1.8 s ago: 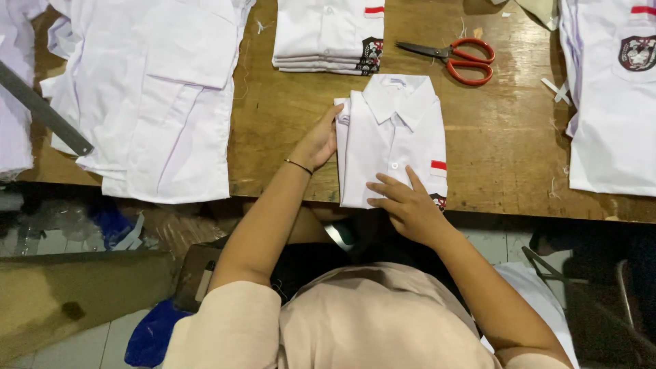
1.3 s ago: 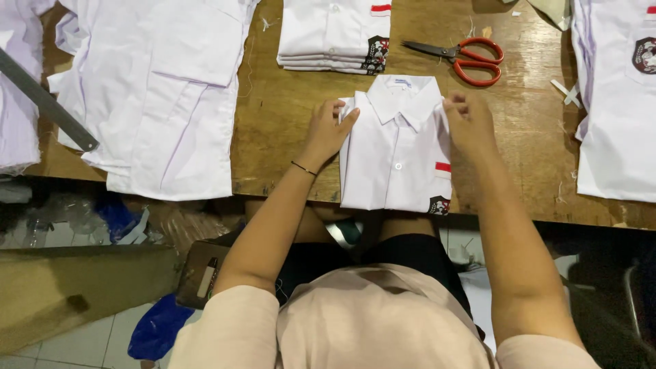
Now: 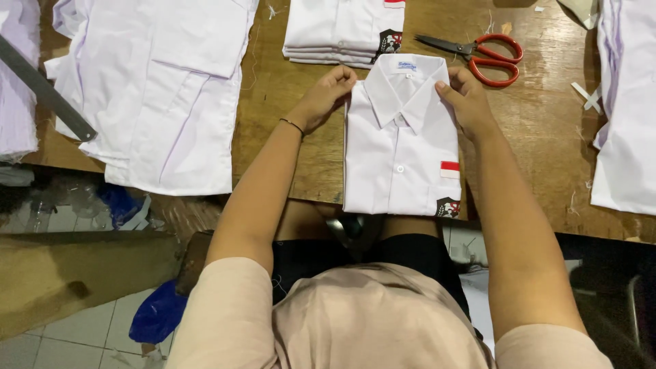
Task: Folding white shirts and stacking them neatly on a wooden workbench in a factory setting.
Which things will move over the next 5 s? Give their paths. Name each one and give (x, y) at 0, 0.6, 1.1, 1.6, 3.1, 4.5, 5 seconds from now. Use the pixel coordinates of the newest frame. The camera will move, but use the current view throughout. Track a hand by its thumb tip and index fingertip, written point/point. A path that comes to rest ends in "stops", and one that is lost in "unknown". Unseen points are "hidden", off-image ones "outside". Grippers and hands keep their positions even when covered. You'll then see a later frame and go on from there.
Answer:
left hand: (358, 82)/(353, 85) (358, 82)/(360, 81) (354, 82)/(361, 83) (358, 88)/(355, 90) (441, 196)/(444, 159) (404, 180)/(404, 154) (402, 182)/(397, 156)
right hand: (438, 84)/(439, 76) (436, 92)/(448, 77) (355, 209)/(343, 176) (352, 214)/(341, 179) (450, 91)/(452, 86) (404, 128)/(398, 118) (395, 130)/(400, 123)

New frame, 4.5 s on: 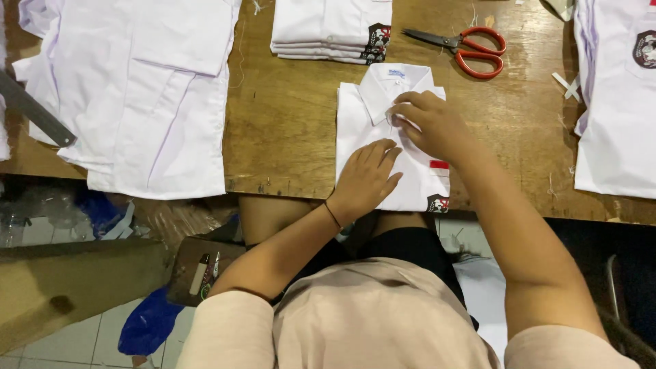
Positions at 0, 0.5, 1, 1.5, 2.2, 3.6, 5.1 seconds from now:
left hand: (401, 174)/(400, 149) (399, 176)/(392, 150) (401, 179)/(392, 150) (399, 179)/(391, 149) (390, 152)/(388, 140) (383, 63)/(373, 80) (373, 71)/(371, 47)
right hand: (398, 122)/(392, 113) (389, 125)/(394, 118) (394, 117)/(398, 115) (402, 114)/(404, 118) (412, 104)/(410, 108) (431, 74)/(435, 55) (435, 77)/(439, 63)

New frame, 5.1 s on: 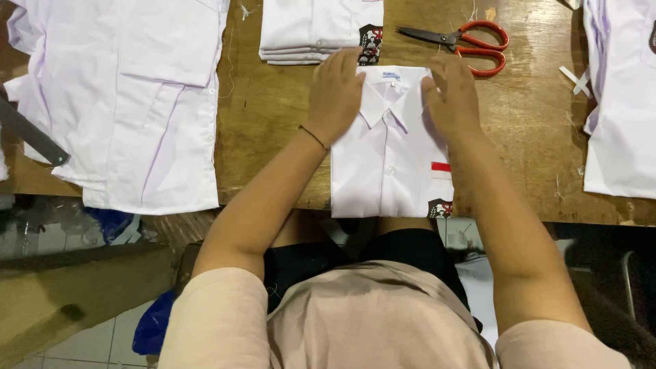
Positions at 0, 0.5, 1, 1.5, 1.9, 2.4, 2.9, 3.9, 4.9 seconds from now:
left hand: (363, 75)/(360, 50) (391, 128)/(390, 96) (322, 122)/(309, 101) (316, 105)/(311, 96) (344, 95)/(343, 83) (330, 78)/(335, 84) (345, 101)/(344, 95) (346, 103)/(344, 97) (326, 84)/(326, 92)
right hand: (428, 80)/(432, 64) (391, 128)/(399, 95) stops

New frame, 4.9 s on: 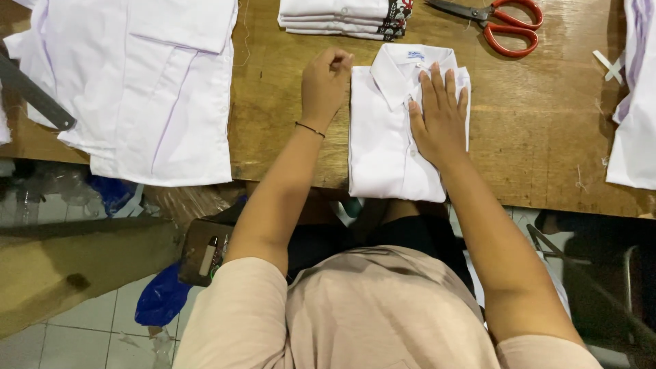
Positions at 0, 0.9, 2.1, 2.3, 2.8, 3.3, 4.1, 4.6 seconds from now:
left hand: (351, 57)/(350, 66) (376, 100)/(386, 71) (433, 150)/(433, 116) (429, 150)/(434, 115) (429, 151)/(434, 115) (452, 97)/(448, 77) (458, 53)/(448, 50) (444, 60)/(455, 43)
right hand: (414, 103)/(422, 73) (332, 244)/(316, 209) (420, 156)/(431, 123) (438, 155)/(451, 127) (438, 121)/(455, 96) (476, 74)/(478, 59) (479, 75)/(473, 68) (466, 80)/(471, 64)

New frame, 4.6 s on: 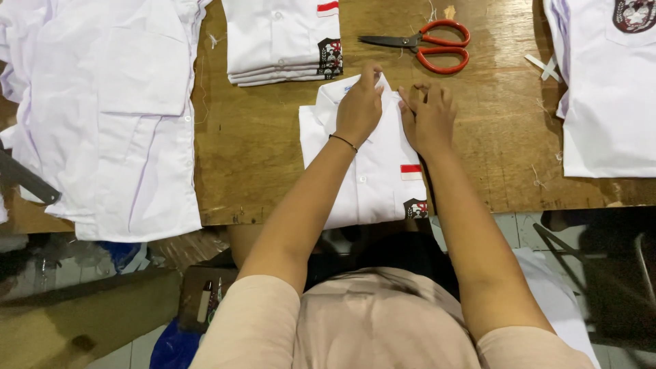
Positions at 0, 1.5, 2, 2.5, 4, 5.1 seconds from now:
left hand: (376, 90)/(381, 74) (306, 97)/(323, 96) (314, 96)/(321, 98) (317, 91)/(321, 94) (320, 86)/(325, 91) (324, 90)/(325, 86)
right hand: (402, 103)/(404, 88) (320, 160)/(327, 124) (322, 160)/(328, 124) (324, 160)/(330, 124) (388, 94)/(389, 77) (381, 79)/(389, 88)

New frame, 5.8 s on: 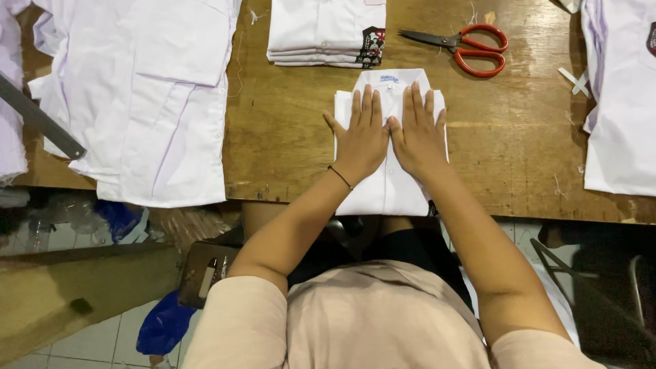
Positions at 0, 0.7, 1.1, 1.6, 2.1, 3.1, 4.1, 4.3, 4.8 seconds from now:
left hand: (387, 126)/(377, 94) (380, 146)/(378, 114) (368, 181)/(361, 147) (379, 202)/(384, 173) (392, 126)/(389, 111) (385, 124)/(381, 122) (384, 170)/(396, 149) (385, 171)/(397, 149) (342, 162)/(338, 142)
right hand: (392, 120)/(407, 92) (392, 144)/(408, 114) (404, 174)/(413, 145) (395, 215)/(394, 182) (374, 194)/(379, 160) (374, 194)/(378, 161) (376, 201)/(386, 166) (377, 205)/(389, 167) (437, 191)/(430, 182)

